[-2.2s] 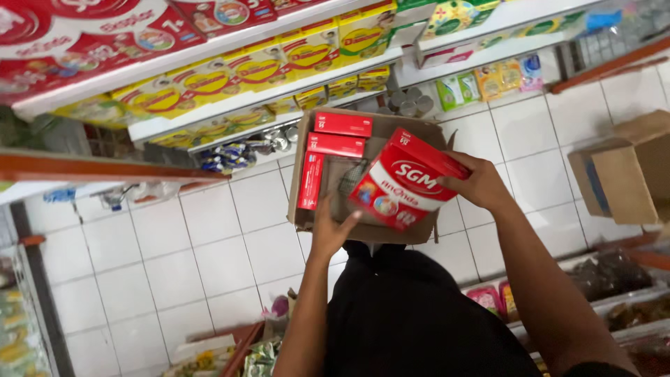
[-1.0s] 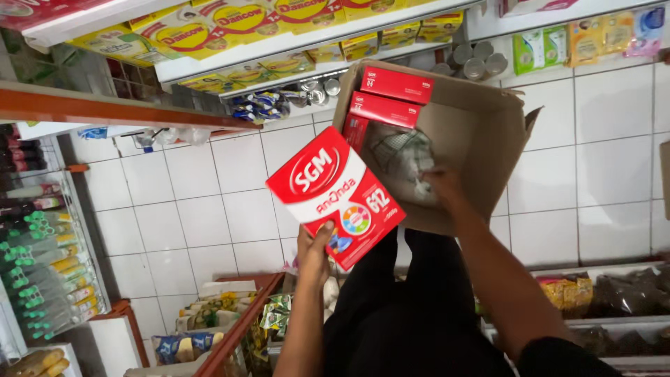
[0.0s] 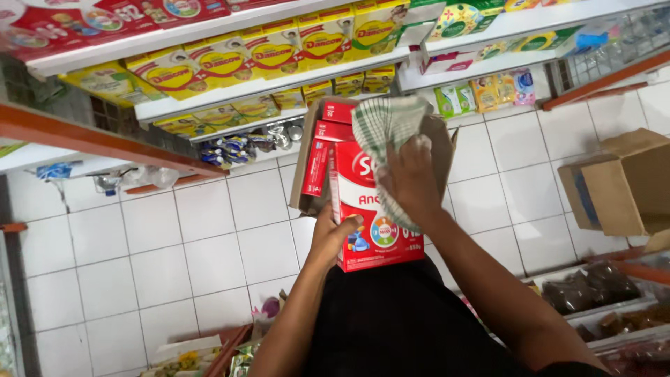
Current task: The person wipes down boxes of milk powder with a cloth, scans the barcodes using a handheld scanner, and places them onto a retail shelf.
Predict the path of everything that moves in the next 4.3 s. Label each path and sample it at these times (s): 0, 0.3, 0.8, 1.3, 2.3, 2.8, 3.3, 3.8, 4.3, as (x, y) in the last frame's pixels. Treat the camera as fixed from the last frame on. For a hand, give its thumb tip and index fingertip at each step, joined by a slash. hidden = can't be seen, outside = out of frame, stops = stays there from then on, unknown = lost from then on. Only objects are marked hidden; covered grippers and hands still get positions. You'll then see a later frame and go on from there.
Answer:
red SGM Ananda 6-12 milk box: (375, 206) (349, 198) (345, 197) (354, 204) (380, 208) (333, 178) (339, 194) (384, 220) (393, 218)
green and white checked cloth: (389, 136) (370, 190) (382, 174) (379, 147) (402, 155) (384, 184) (367, 181) (346, 129) (349, 170)
left hand: (358, 219)/(350, 200) (344, 217)/(337, 199) (352, 203)/(344, 192) (363, 214)/(346, 194) (361, 220)/(353, 207) (303, 206)/(318, 199) (306, 212)/(316, 209) (344, 219)/(372, 206) (355, 209)/(383, 203)
right hand: (381, 184)/(389, 155) (365, 238)/(358, 203) (359, 215)/(360, 190) (368, 177)/(369, 153) (401, 147)/(395, 141) (401, 204)/(390, 181) (385, 195)/(382, 166) (385, 152)/(372, 155) (391, 163)/(367, 170)

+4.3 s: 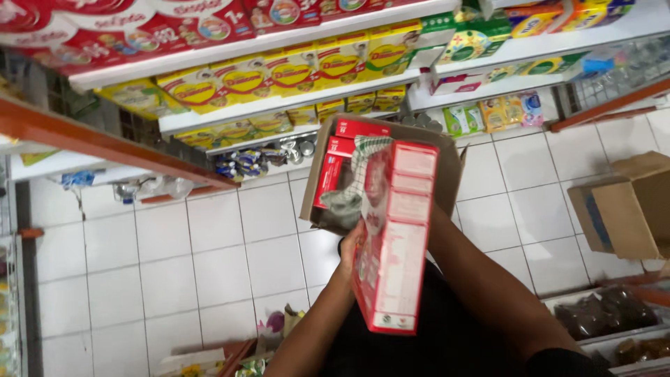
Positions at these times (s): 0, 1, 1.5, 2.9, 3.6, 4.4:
red SGM Ananda 6-12 milk box: (396, 230) (333, 172) (351, 231) (340, 187) (315, 166) (378, 203)
green and white checked cloth: (354, 183) (382, 181) (368, 174) (398, 183) (383, 164) (393, 105)
left hand: (359, 221)/(386, 215) (340, 206)/(326, 186) (356, 220)/(339, 188) (305, 209)/(295, 190) (296, 190)/(297, 184) (348, 209)/(338, 185)
right hand: (394, 177)/(371, 183) (362, 246)/(360, 223) (357, 209)/(346, 172) (397, 207)/(393, 178) (402, 198)/(405, 164) (410, 159)/(385, 135)

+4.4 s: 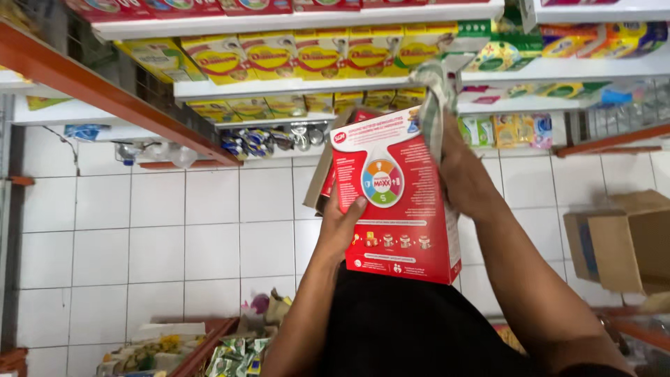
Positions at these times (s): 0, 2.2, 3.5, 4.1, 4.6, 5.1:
red SGM Ananda 6-12 milk box: (394, 197) (455, 165) (482, 149) (461, 167) (459, 184) (485, 175)
green and white checked cloth: (434, 99) (390, 204) stops
black handheld barcode scanner: hidden hidden (575, 158) outside hidden hidden
left hand: (364, 199)/(356, 174) (442, 182)/(439, 178) (466, 158)/(462, 152) (450, 181)/(445, 176) (446, 200)/(440, 195) (490, 185)/(461, 187)

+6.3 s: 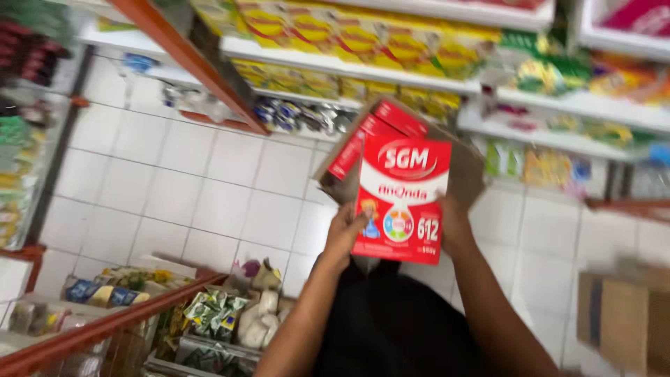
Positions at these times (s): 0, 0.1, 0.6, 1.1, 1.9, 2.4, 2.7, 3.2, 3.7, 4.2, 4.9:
red SGM Ananda 6-12 milk box: (401, 199) (376, 193) (300, 110) outside outside hidden hidden hidden hidden hidden hidden
left hand: (368, 210)/(369, 203) (346, 207)/(348, 205) (262, 126)/(270, 111) outside outside unknown
right hand: (438, 189)/(429, 184) (406, 196)/(406, 187) (334, 140)/(344, 118) outside unknown

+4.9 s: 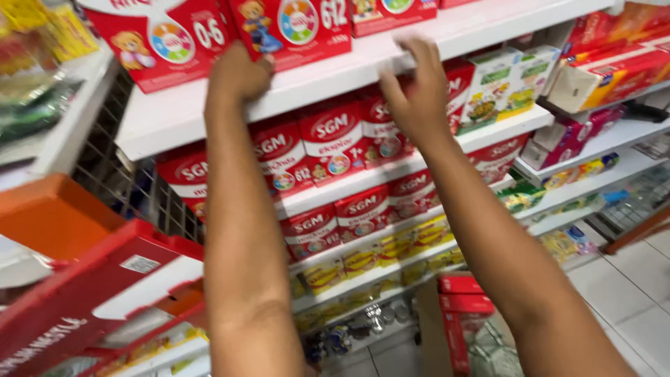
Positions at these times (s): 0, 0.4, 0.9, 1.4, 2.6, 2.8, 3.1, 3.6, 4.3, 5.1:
green and white checked cloth: (492, 348) (492, 348) (492, 348) (492, 348) (519, 364) (533, 359) (528, 352) (561, 363) (549, 352) (608, 343)
red SGM Eksplor 1+ milk box: (454, 337) (454, 337) (454, 337) (454, 337) (482, 352) (497, 356) (507, 364) outside outside (535, 356)
left hand: (270, 56)/(244, 56) (303, 265)/(297, 262) outside outside outside/(475, 375) outside outside outside/(513, 362) outside/(523, 356) (499, 346)/(496, 337)
right hand: (389, 82)/(403, 57) outside outside (572, 362)/(569, 361) outside (565, 358)/(556, 361) outside outside outside/(548, 360) outside/(602, 341)

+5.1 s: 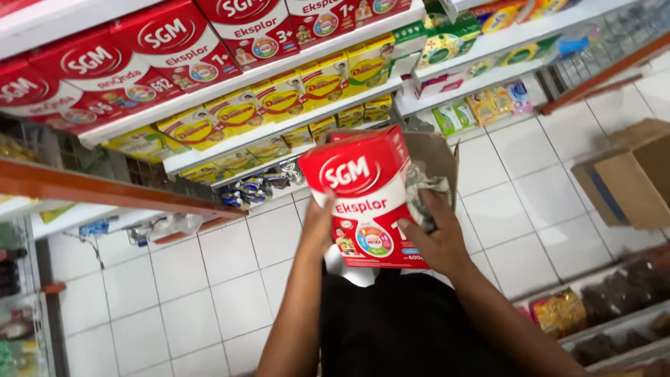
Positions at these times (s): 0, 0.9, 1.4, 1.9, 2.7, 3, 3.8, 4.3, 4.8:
green and white checked cloth: (424, 194) (381, 188) (349, 187) (301, 212) (254, 180) (241, 165) (234, 183) (238, 195) (246, 210)
red SGM Eksplor 1+ milk box: (366, 201) (385, 248) (374, 250) (334, 240) (235, 221) (272, 229) (207, 193) (211, 179) (222, 187)
left hand: (326, 189)/(335, 182) (354, 246)/(348, 224) (336, 242)/(342, 230) (313, 236)/(325, 226) (219, 236)/(242, 210) (238, 211)/(266, 203) (205, 218)/(235, 203) (208, 217)/(228, 198) (209, 220)/(235, 203)
right hand: (404, 223)/(414, 191) (399, 189)/(363, 190) (358, 189)/(335, 191) (335, 162)/(318, 180) (246, 240)/(247, 225) (228, 219)/(236, 205) (246, 268)/(244, 231) (232, 257)/(237, 228) (237, 275)/(246, 248)

